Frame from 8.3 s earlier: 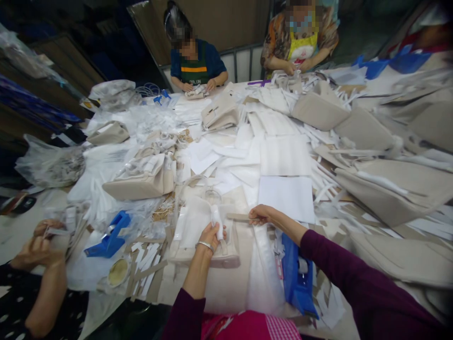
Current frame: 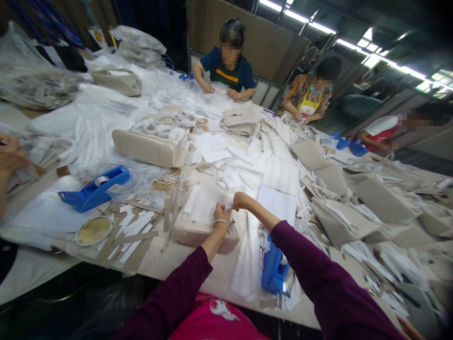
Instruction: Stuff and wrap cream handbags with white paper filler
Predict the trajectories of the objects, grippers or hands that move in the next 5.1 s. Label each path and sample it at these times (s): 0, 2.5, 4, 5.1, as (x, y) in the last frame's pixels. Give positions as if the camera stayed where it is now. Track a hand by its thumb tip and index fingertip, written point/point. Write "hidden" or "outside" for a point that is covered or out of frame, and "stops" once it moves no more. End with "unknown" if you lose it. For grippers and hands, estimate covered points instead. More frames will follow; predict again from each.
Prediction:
cream handbag with wrapped straps: (207, 217) (217, 213) (235, 238) (238, 229)
right hand: (236, 211)/(235, 209) (250, 213)/(249, 210) (201, 254)/(197, 237) (229, 222)/(220, 222)

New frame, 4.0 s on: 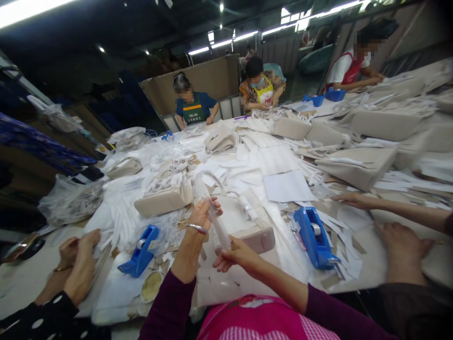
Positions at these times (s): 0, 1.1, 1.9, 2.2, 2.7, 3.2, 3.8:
cream handbag with wrapped straps: (242, 230) (239, 221) (233, 221) (235, 222) (237, 219) stops
left hand: (211, 197)/(214, 199) (227, 205)/(231, 207) (218, 202)/(216, 204) (220, 202)/(220, 201) (228, 206)/(226, 202) (219, 193)/(225, 192) (221, 198)/(223, 194)
right hand: (220, 252)/(218, 245) (230, 219)/(227, 224) (225, 208)/(224, 213) (228, 209)/(225, 212) (225, 205)/(227, 209) (226, 206)/(224, 209) (224, 211)/(223, 211)

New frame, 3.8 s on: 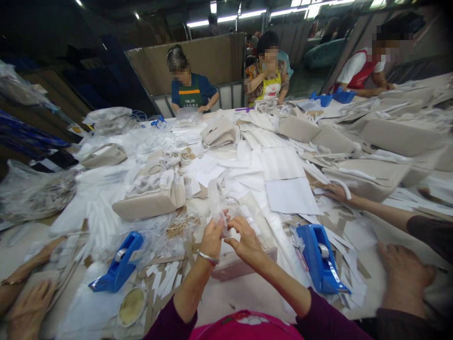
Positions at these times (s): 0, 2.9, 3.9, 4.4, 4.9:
cream handbag with wrapped straps: (241, 247) (238, 237) stops
left hand: (225, 219)/(226, 211) (222, 213)/(223, 213) (222, 253)/(227, 251) (220, 248)/(227, 249) (221, 257)/(227, 255)
right hand: (228, 235)/(226, 235) (223, 230)/(224, 229) stops

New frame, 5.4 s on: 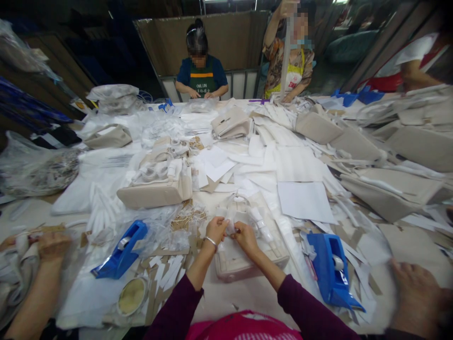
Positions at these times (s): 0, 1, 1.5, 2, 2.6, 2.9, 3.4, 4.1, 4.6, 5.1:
cream handbag with wrapped straps: (249, 243) (249, 243) (249, 244) (250, 243) (250, 246) (246, 244) (247, 244) (242, 255) (245, 257) (248, 260)
brown and white paper strip: hidden hidden hidden hidden hidden hidden hidden (178, 257) (168, 259) (201, 234)
left hand: (228, 220)/(225, 220) (228, 235)/(231, 220) (222, 238)/(215, 233) (226, 236)/(221, 234) (230, 235)/(229, 232) (230, 235)/(230, 233) (223, 233)/(228, 234) (230, 239)/(231, 240) unknown
right hand: (235, 235)/(234, 236) (230, 233)/(233, 240) (227, 232)/(230, 237) (230, 234)/(232, 241) (236, 244)/(232, 243) (239, 238)/(236, 230) (227, 229)/(230, 231) (226, 226)/(230, 223) (192, 258)/(193, 264) (200, 235)/(201, 233)

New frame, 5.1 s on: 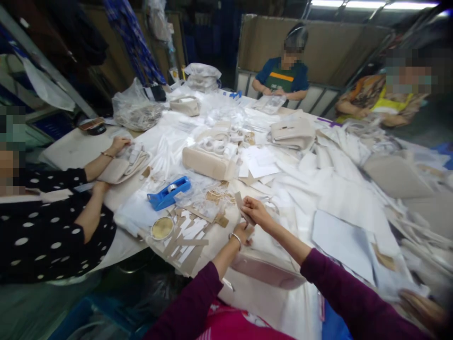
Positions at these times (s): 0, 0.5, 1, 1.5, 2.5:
brown and white paper strip: (243, 208) (271, 234) (258, 229) (256, 226) (253, 222)
left hand: (255, 225)/(254, 228) (259, 226)/(254, 228) (256, 223)/(247, 220) unknown
right hand: (241, 208)/(242, 208) (272, 242)/(276, 241) (260, 232)/(262, 232) (258, 228)/(261, 227) (259, 222)/(256, 226)

